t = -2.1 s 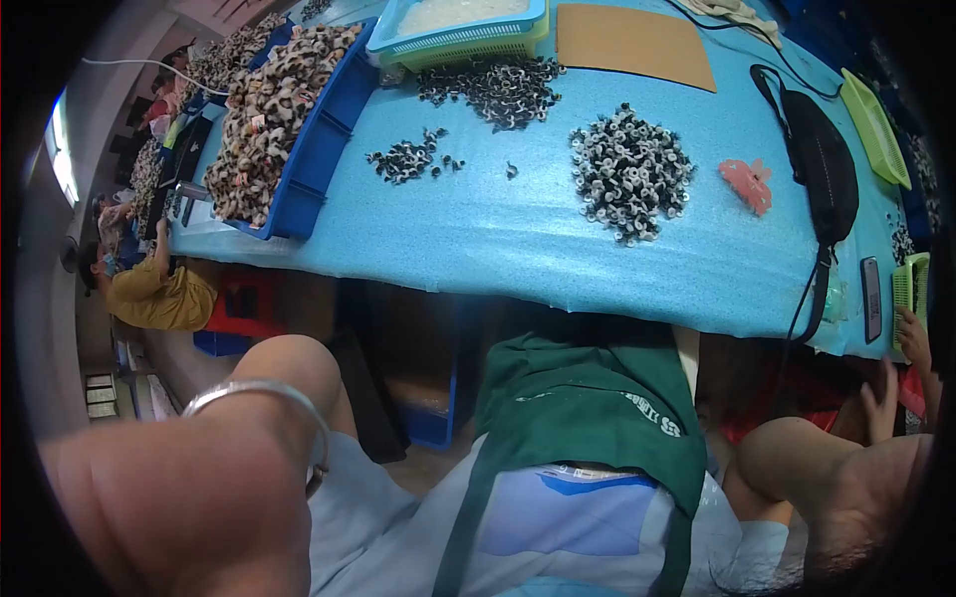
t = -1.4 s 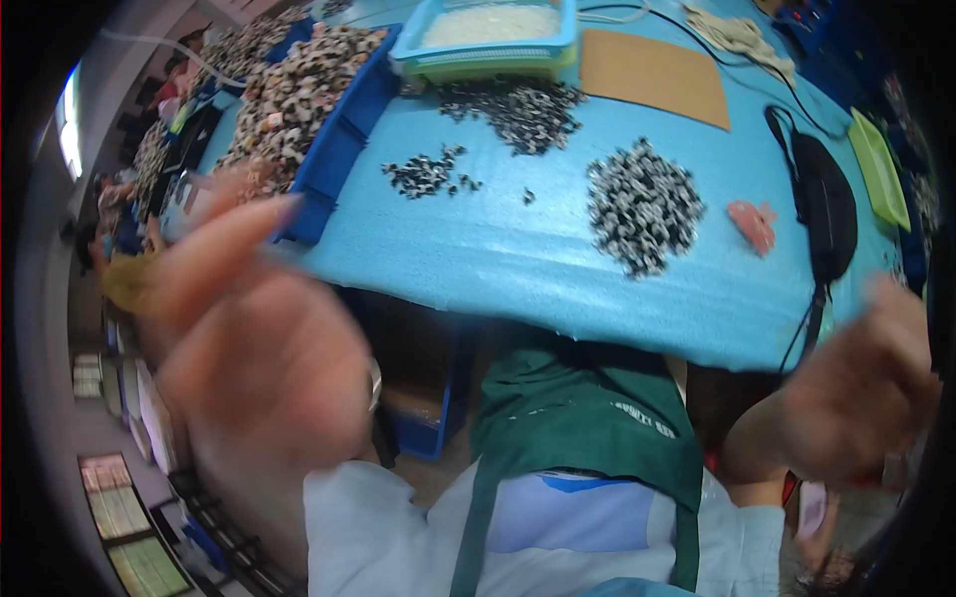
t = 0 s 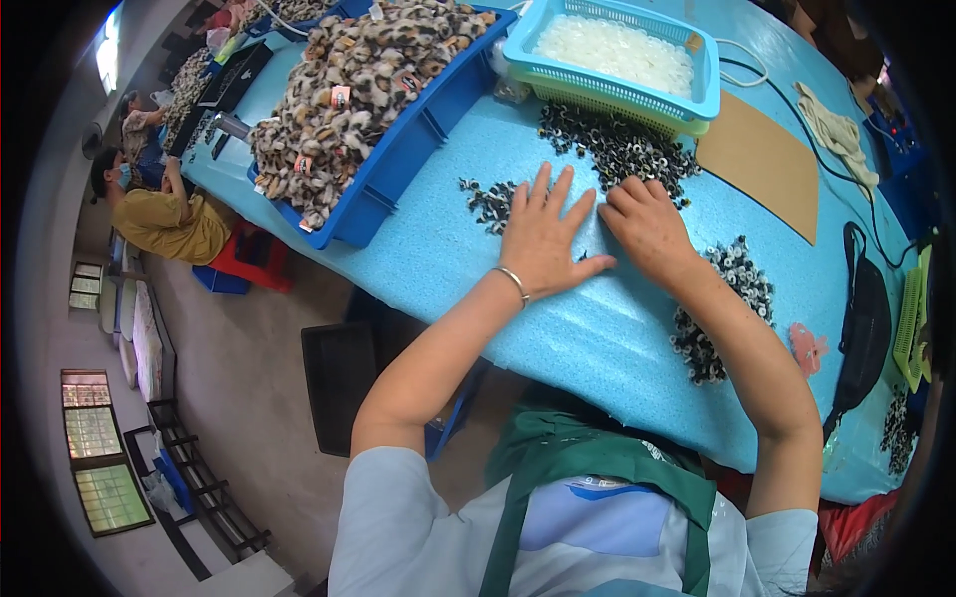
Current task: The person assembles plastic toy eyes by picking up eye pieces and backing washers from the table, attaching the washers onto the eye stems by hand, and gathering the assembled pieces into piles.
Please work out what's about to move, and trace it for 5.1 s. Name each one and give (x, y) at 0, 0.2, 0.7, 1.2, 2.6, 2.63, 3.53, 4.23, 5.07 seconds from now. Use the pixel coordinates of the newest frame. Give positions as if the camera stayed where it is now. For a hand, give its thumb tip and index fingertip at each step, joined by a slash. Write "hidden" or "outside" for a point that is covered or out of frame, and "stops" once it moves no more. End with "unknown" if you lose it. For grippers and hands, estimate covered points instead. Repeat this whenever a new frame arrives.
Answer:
pile of dark plastic toy eyes: (624, 149) (624, 149) (624, 177) (631, 189) (628, 211) (628, 212) (658, 185) (656, 195) (656, 195)
left hand: (601, 248)/(586, 185) (566, 241)/(565, 201) (582, 118)/(548, 109) (624, 164)/(598, 132) (614, 148)/(596, 136) (618, 151)/(600, 136) (649, 283)/(674, 240) (688, 378)/(702, 314) (640, 278)/(656, 255)
right hand: (616, 224)/(615, 215) (629, 245)/(621, 227) (679, 153)/(676, 140) (653, 193)/(656, 164) (649, 173)/(647, 145) (649, 175)/(646, 147) (712, 297)/(710, 280) (687, 229)/(684, 216) (760, 247)/(760, 235)

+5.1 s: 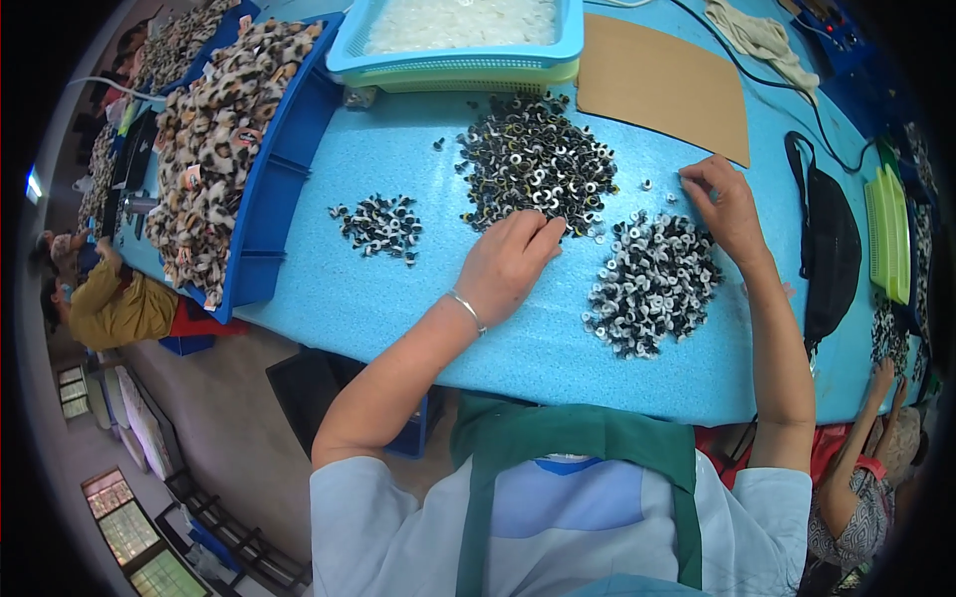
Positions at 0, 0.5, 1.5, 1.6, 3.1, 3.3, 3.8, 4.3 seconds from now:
black plastic toy eye: hidden hidden (712, 208) (713, 210) (572, 344) (546, 314) (451, 242) (451, 242)
black plastic toy eye: hidden hidden hidden hidden hidden hidden (573, 252) (587, 282)
left hand: (549, 249)/(559, 223) (585, 217)/(594, 208) (651, 194)/(646, 191) (656, 192)/(652, 192) (570, 332)/(573, 340) (537, 295)/(545, 303) (517, 245)/(522, 228) (558, 266)/(565, 269)
right hand: (688, 182)/(685, 169) (641, 184)/(641, 176) (708, 200)/(705, 191) (703, 206)/(700, 196) (572, 361)/(577, 343) (563, 318)/(560, 294) (582, 260)/(585, 250) (603, 296)/(599, 285)

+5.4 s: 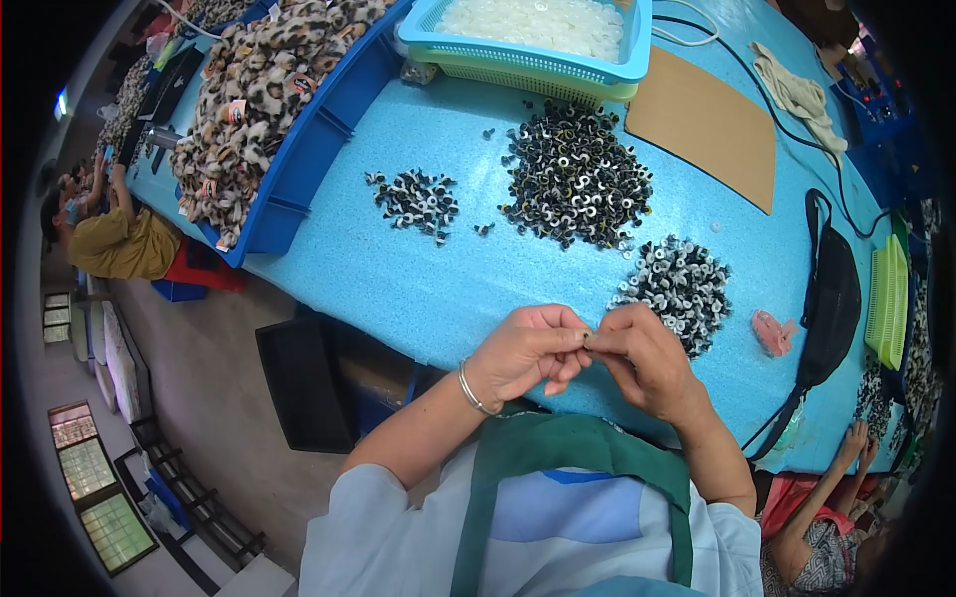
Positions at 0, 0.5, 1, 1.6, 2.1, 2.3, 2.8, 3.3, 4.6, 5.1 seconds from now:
black plastic toy eye: hidden (565, 256) (669, 297) (607, 303) (596, 309) (587, 310) hidden hidden hidden hidden
black plastic toy eye: hidden hidden hidden hidden hidden hidden (601, 242) (647, 263) (608, 308) (527, 253)
translucent backing washer: hidden hidden hidden (599, 292) (593, 307) (585, 310) hidden hidden hidden hidden
left hand: (577, 325)/(580, 334) (492, 229)/(498, 222) (615, 254)/(623, 245) (595, 296)/(595, 291) (582, 321)/(583, 312) (576, 319)/(578, 313) (496, 242)/(504, 231) (613, 246)/(613, 240) (602, 307)/(605, 311) (528, 260)/(525, 248)
right hand: (596, 353)/(591, 334) (581, 266)/(579, 257) (666, 306)/(673, 292) (611, 316)/(615, 305) (601, 319)/(605, 306) (595, 321)/(597, 307) (608, 249)/(614, 244) (654, 270)/(662, 256) (610, 315)/(624, 302) (642, 229)/(640, 214)

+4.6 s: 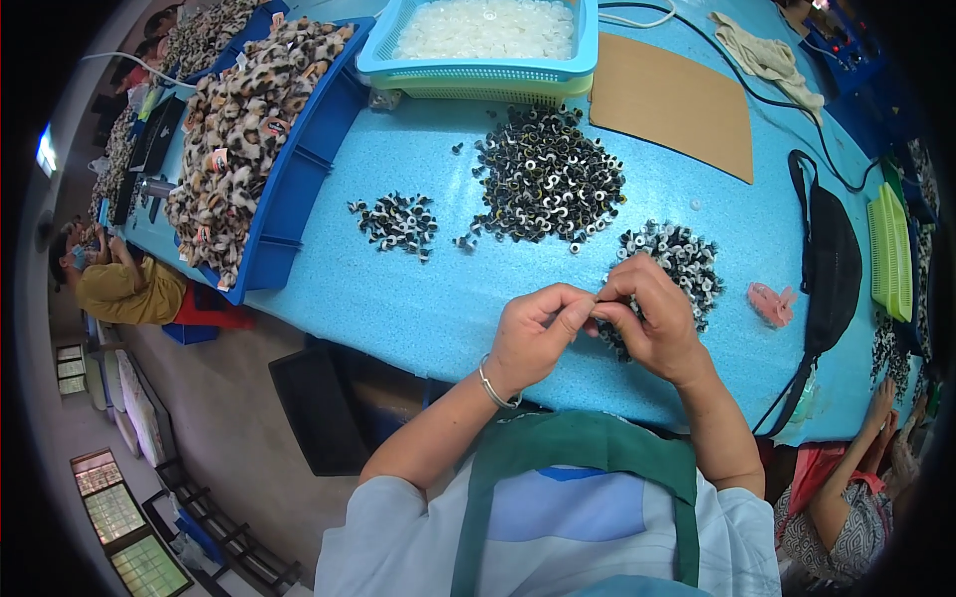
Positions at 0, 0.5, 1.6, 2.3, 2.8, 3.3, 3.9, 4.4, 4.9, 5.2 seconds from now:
black plastic toy eye: (595, 303) (510, 260) hidden hidden hidden hidden hidden hidden hidden hidden
black plastic toy eye: hidden (612, 212) (637, 244) (605, 292) (591, 316) (562, 313) hidden hidden hidden hidden
black plastic toy eye: hidden hidden hidden hidden hidden hidden (579, 249) (685, 234) (722, 239) (690, 250)
left hand: (588, 303)/(593, 306) (512, 267)/(508, 255) (601, 231)/(600, 227) (589, 279)/(593, 287) (588, 301)/(585, 310) (550, 310)/(556, 326) (480, 240)/(473, 223) (504, 229)/(509, 216) (637, 227)/(639, 222) (632, 236)/(631, 233)
right hand: (597, 309)/(608, 295) (621, 220)/(617, 206) (643, 262)/(648, 248) (619, 311)/(619, 296) (606, 327)/(602, 308) (567, 334)/(565, 319) (584, 257)/(590, 244) (696, 236)/(694, 227) (727, 247)/(723, 225) (693, 259)/(692, 245)

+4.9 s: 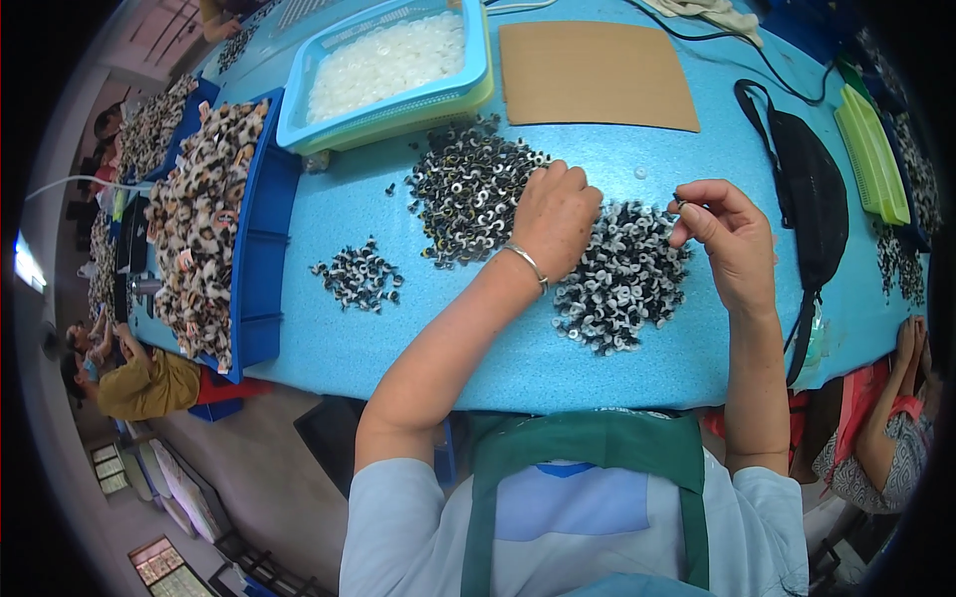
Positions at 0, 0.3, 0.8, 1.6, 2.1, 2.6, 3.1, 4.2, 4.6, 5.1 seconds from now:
black plastic toy eye: (677, 201) (645, 223) (593, 257) (580, 259) (575, 261) (533, 321) hidden hidden hidden hidden
black plastic toy eye: hidden hidden hidden hidden hidden hidden (567, 223) (533, 289) (534, 308) (453, 289)
translucent backing washer: hidden (592, 217) (577, 258) (577, 260) hidden hidden hidden hidden hidden hidden
left hand: (592, 210)/(593, 205) (584, 223)/(582, 221) (572, 254)/(578, 257) (561, 265)/(565, 247) (577, 276)/(575, 265) (529, 322)/(533, 322) (432, 280)/(421, 258) (524, 273)/(536, 279) (527, 291)/(541, 300) (461, 293)/(454, 281)
right hand: (684, 209)/(675, 186) (650, 232)/(646, 217) (607, 267)/(604, 253) (591, 270)/(585, 252) (586, 266)/(589, 255) (538, 327)/(522, 309) (579, 228)/(572, 217) (547, 293)/(546, 279) (543, 310)/(546, 293) (554, 241)/(552, 223)

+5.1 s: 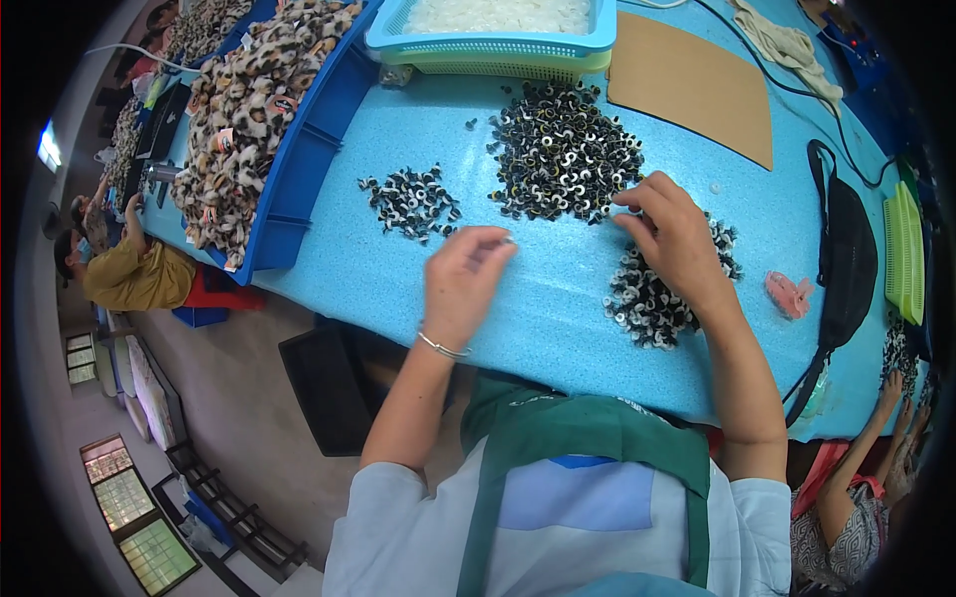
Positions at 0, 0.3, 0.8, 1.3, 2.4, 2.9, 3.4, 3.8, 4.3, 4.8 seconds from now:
black plastic toy eye: (509, 240) (498, 231) (481, 216) (481, 216) (481, 216) (481, 216) (481, 216) (481, 216) (481, 216) hidden
black plastic toy eye: hidden (634, 188) (665, 249) (617, 277) (465, 246) (465, 246) (465, 246) (465, 246) (465, 246) hidden
black plastic toy eye: hidden hidden hidden hidden (673, 207) (678, 233) (623, 255) (625, 249) (622, 265) (508, 232)
translucent backing washer: hidden hidden hidden hidden hidden (646, 210) (623, 240) (624, 246) hidden hidden
left hand: (511, 248)/(507, 235) (508, 230)/(510, 213) (623, 249)/(618, 243) (606, 274)/(604, 271) (574, 213)/(586, 203) (635, 216)/(639, 208) (614, 245)/(619, 231) (612, 255)/(626, 235) (612, 269)/(615, 260) (512, 240)/(506, 224)
right hand: (618, 223)/(622, 207) (636, 202)/(638, 193) (665, 256)/(663, 244) (616, 286)/(628, 278) (668, 222)/(669, 211) (683, 242)/(683, 233) (636, 264)/(632, 251) (636, 265)/(633, 251) (631, 268)/(631, 253) (712, 190)/(714, 172)

